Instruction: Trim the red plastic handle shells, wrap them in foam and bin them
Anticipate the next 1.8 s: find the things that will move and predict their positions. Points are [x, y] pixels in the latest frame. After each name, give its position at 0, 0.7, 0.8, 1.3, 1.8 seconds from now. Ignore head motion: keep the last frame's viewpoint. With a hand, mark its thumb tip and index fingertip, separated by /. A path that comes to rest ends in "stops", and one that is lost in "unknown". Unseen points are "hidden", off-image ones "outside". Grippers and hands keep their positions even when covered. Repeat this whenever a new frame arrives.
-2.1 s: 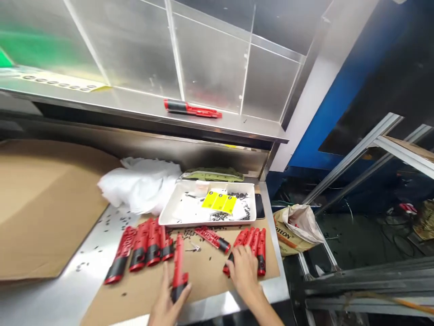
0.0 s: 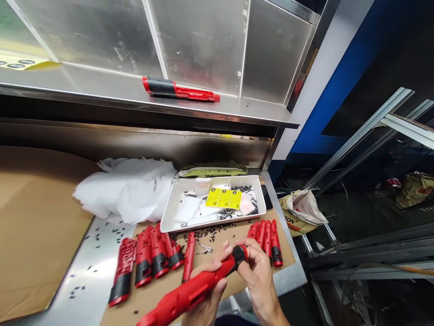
red handle shell with black grip: [197, 288] [191, 255] [149, 261] [156, 264] [176, 266]
left hand: [225, 270]/[216, 264] [186, 253]/[191, 237] [152, 257]/[165, 241] [154, 265]/[164, 248] [165, 265]/[179, 242]
right hand: [235, 260]/[230, 263] [256, 242]/[250, 235] [243, 238]/[238, 238] [208, 256]/[207, 251] [212, 251]/[215, 255]

